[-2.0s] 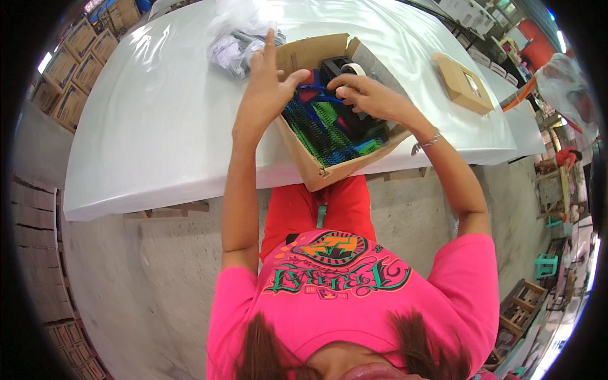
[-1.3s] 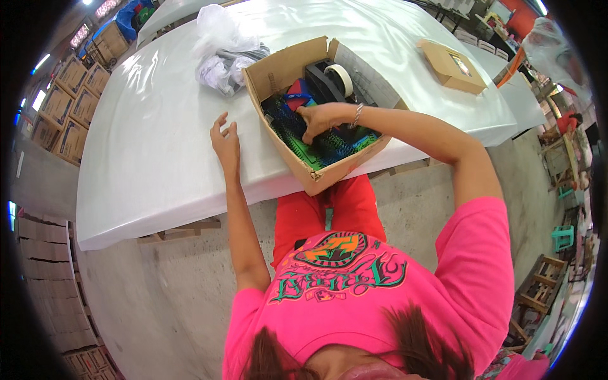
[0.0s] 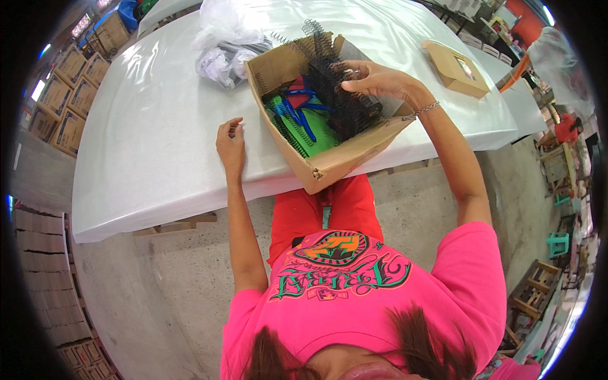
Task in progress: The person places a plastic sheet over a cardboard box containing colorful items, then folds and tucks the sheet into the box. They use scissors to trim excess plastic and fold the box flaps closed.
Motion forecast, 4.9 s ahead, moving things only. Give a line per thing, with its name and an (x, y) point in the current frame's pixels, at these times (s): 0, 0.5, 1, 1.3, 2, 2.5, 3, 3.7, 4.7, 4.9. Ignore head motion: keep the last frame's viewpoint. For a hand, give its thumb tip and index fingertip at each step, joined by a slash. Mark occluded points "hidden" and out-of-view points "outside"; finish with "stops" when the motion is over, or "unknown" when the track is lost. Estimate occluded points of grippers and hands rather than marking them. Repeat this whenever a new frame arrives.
bunch of black spiral binding coils: (334, 84) (318, 104) (317, 112) (312, 126) (289, 117) (288, 128) (298, 140) (304, 135) stops
black tape dispenser: (359, 103) (359, 103) (359, 103) (359, 103) (359, 103) (359, 103) (359, 103) (347, 99) (358, 55) (419, 36)
right hand: (343, 86)/(333, 74) (334, 99)/(326, 94) (323, 95)/(318, 91) (308, 102)/(309, 101) (279, 150)/(294, 102) (281, 159)/(290, 107) (288, 158)/(292, 109) (300, 89)/(302, 75) (355, 51)/(386, 14) (418, 26)/(452, 7)

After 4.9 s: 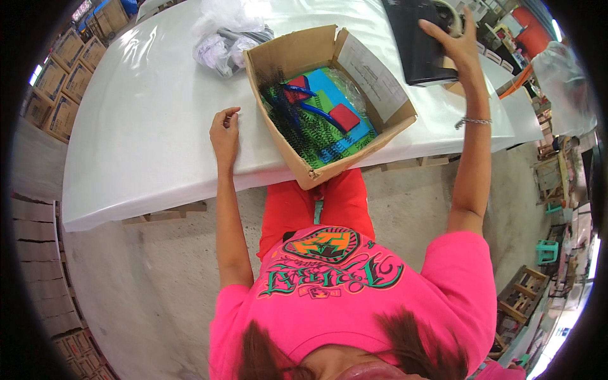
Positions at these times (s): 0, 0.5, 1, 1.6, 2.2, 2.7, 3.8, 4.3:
black tape dispenser: (425, 36) (425, 98) stops
clear plastic sheet: (349, 91) (349, 91) (349, 91) (343, 81) (345, 68) (363, 62) (318, 41) (281, 6)
left hand: (235, 116)/(237, 110) (233, 117)/(234, 111) (235, 116)/(237, 109) (234, 117)/(235, 110) (232, 114)/(234, 107) (303, 45)/(296, 26) (228, 15)/(224, 8) (196, 8)/(210, 1)
right hand: (423, 26)/(459, 10) (420, 94)/(448, 76) (346, 67)/(347, 62) (341, 98)/(327, 72) (347, 58)/(348, 53) (370, 19)/(371, 18) (388, 7)/outside (371, 7)/outside

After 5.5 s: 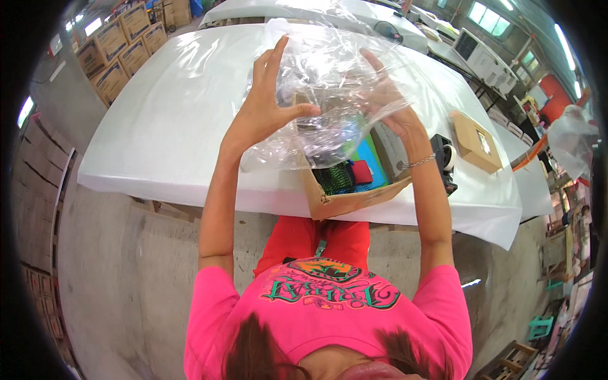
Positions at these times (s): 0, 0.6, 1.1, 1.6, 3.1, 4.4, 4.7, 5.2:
clear plastic sheet: (318, 100) (315, 132) (270, 82) (251, 66) (273, 95) (280, 95) (276, 93) (283, 82)
left hand: (316, 112)/(280, 40) (325, 100)/(269, 10) outside outside (153, 7)/(156, 16) (168, 28)/(177, 26) (156, 19)/(162, 22) (154, 29)/(156, 27)
right hand: (360, 89)/(360, 56) (333, 132)/(318, 91) (397, 78)/(367, 69) (273, 92)/(325, 33) (410, 73)/(401, 69) (420, 90)/(417, 80) (418, 74)/(416, 68) (424, 72)/(426, 70)

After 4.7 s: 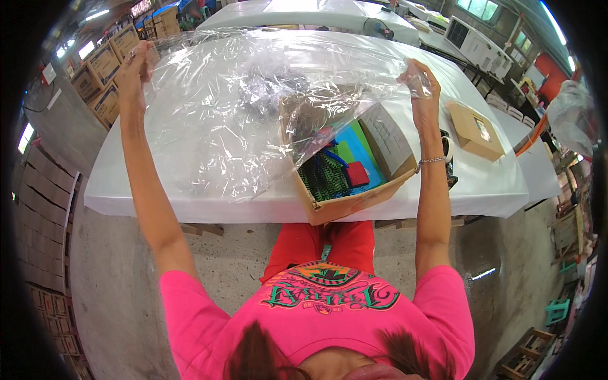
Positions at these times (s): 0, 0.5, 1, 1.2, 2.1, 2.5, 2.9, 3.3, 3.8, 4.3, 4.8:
clear plastic sheet: (266, 104) (272, 93) (262, 111) (257, 119) (267, 135) (272, 140) (270, 138) (253, 134) (263, 108) (255, 42) (274, 35)
left hand: (144, 44)/(151, 45) (144, 53)/(146, 50) (138, 62)/(145, 61) (134, 67)/(143, 66) (145, 66)/(153, 66) (152, 70)/(159, 73) (150, 68)/(158, 71) (150, 61)/(156, 65) (292, 14)/outside (173, 14)/outside outside
right hand: (408, 69)/(405, 64) (413, 67)/(415, 65) (402, 89)/(406, 84) (389, 92)/(401, 90) (399, 102)/(418, 105) (404, 99)/(424, 106) (402, 108)/(420, 112) (400, 135)/(404, 133) (276, 33)/(280, 17) outside outside

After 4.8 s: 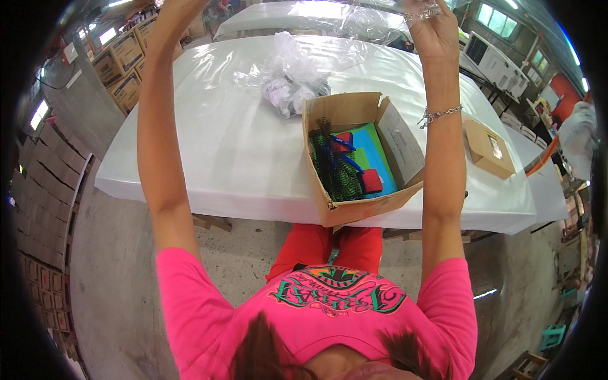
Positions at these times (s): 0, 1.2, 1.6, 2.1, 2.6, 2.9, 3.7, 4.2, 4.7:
clear plastic sheet: (304, 38) (284, 130) (267, 117) (283, 117) (302, 96) (269, 89) (279, 95) (291, 92) (309, 88)
left hand: outside (279, 58)/(273, 59) (278, 51)/(278, 50) (294, 78)/(287, 74) (280, 101)/(285, 98) (223, 52)/(237, 49) (305, 51)/(299, 50) (317, 60)/(313, 58) (327, 71)/(324, 50)
right hand: outside (389, 145)/(392, 128) (386, 126)/(423, 97) (341, 90)/(382, 35) (360, 58)/(373, 10) (360, 48)/(353, 58) (325, 88)/(325, 79) (344, 64)/(330, 64) (349, 63)/(338, 59)

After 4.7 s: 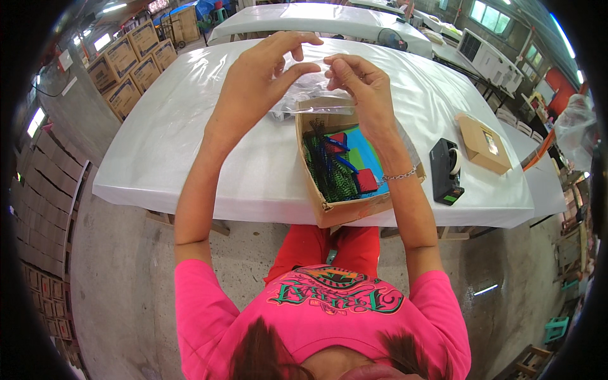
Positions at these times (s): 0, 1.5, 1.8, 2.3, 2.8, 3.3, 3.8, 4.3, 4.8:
clear plastic sheet: (299, 90) (347, 71) (346, 58) (354, 62) (349, 67) (347, 74) (346, 87) (338, 83) (342, 118)
left hand: (316, 72)/(313, 52) (223, 74)/(226, 76) (233, 76)/(231, 62) (244, 35)/(248, 35) (241, 48)/(245, 42) (239, 52)/(244, 50) (248, 82)/(254, 51) (225, 66)/(225, 65) (251, 69)/(255, 67)
right hand: (337, 64)/(327, 60) (479, 88)/(473, 82) (482, 88)/(477, 82) (482, 93)/(477, 89) (478, 100)/(472, 94) (477, 103)/(471, 98) (478, 105)/(476, 99) (467, 108)/(461, 108) (445, 139)/(442, 135)

